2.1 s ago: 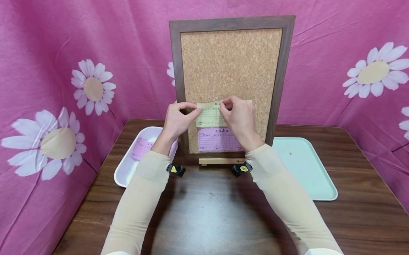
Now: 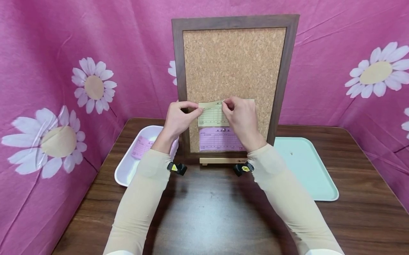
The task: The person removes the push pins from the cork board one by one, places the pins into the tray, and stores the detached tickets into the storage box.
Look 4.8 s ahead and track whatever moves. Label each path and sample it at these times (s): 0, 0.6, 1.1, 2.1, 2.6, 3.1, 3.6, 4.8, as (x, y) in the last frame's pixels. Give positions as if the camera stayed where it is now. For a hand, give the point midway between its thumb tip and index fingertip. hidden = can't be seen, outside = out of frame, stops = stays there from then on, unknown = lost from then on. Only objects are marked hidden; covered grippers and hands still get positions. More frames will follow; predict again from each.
small metal push pin: (223, 101) (224, 102) (224, 102) (224, 102) (224, 102) (224, 102) (224, 103) (238, 103)
left hand: (205, 108) (205, 107) (207, 107) (206, 107) (206, 106) (205, 106) (205, 106) (194, 108)
right hand: (228, 101) (229, 102) (228, 101) (230, 102) (230, 102) (230, 102) (231, 103) (244, 103)

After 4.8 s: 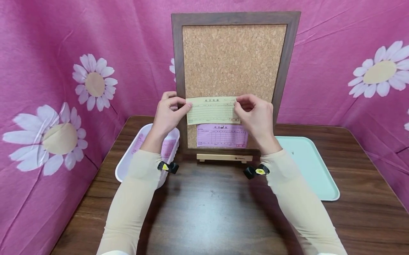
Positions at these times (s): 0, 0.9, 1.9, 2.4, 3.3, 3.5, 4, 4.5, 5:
yellow ticket: (213, 110) (199, 111) (185, 115) (175, 121) (154, 130) (152, 134) (151, 141) (157, 151) (157, 153)
small metal push pin: (236, 101) (251, 105) (276, 111) (287, 119) (297, 137) (299, 142) (299, 151) (298, 159) (298, 161)
left hand: (193, 104) (175, 104) (157, 106) (148, 111) (129, 122) (127, 126) (126, 133) (135, 140) (137, 140)
right hand: (242, 100) (259, 105) (284, 111) (297, 120) (306, 138) (309, 143) (307, 152) (306, 158) (305, 159)

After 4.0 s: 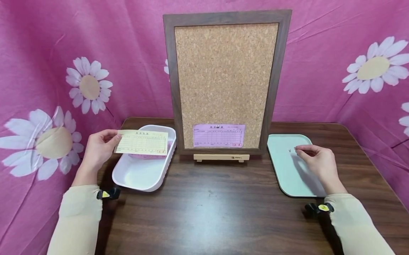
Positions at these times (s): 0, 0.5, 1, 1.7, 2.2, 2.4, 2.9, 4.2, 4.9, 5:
yellow ticket: (142, 142) (148, 152) (149, 155) (143, 155) stops
small metal push pin: (295, 149) (294, 157) stops
left hand: (121, 135) (131, 142) (133, 142) (143, 132) (156, 131) (160, 132) (167, 133) (185, 132) (194, 131) (194, 131)
right hand: (303, 150) (302, 156) (302, 157) (302, 146) (297, 142) (294, 141) (287, 135) (261, 128) (250, 128) (248, 128)

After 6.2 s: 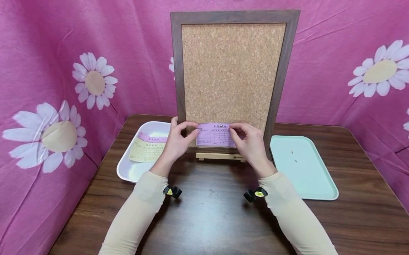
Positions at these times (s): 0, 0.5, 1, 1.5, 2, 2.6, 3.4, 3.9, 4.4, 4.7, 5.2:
right hand: (235, 128) (230, 128) (226, 127) stops

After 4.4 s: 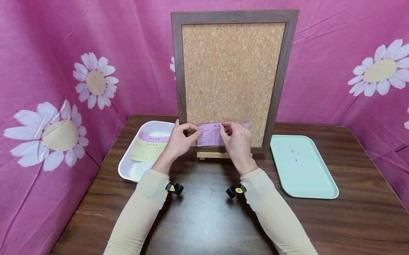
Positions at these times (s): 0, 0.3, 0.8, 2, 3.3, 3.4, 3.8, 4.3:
small metal push pin: (222, 125) (222, 125) (221, 125) (222, 126) (222, 126) (222, 126) (225, 128) (229, 131)
right hand: (226, 126) (226, 126) (226, 126) (227, 126) (227, 128) (227, 128) (231, 130) (234, 132)

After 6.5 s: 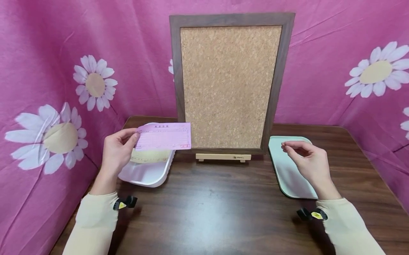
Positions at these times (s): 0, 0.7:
purple ticket: (163, 137) (140, 147)
small metal push pin: (282, 145) (299, 155)
left hand: (140, 133) (116, 143)
right hand: (291, 146) (309, 157)

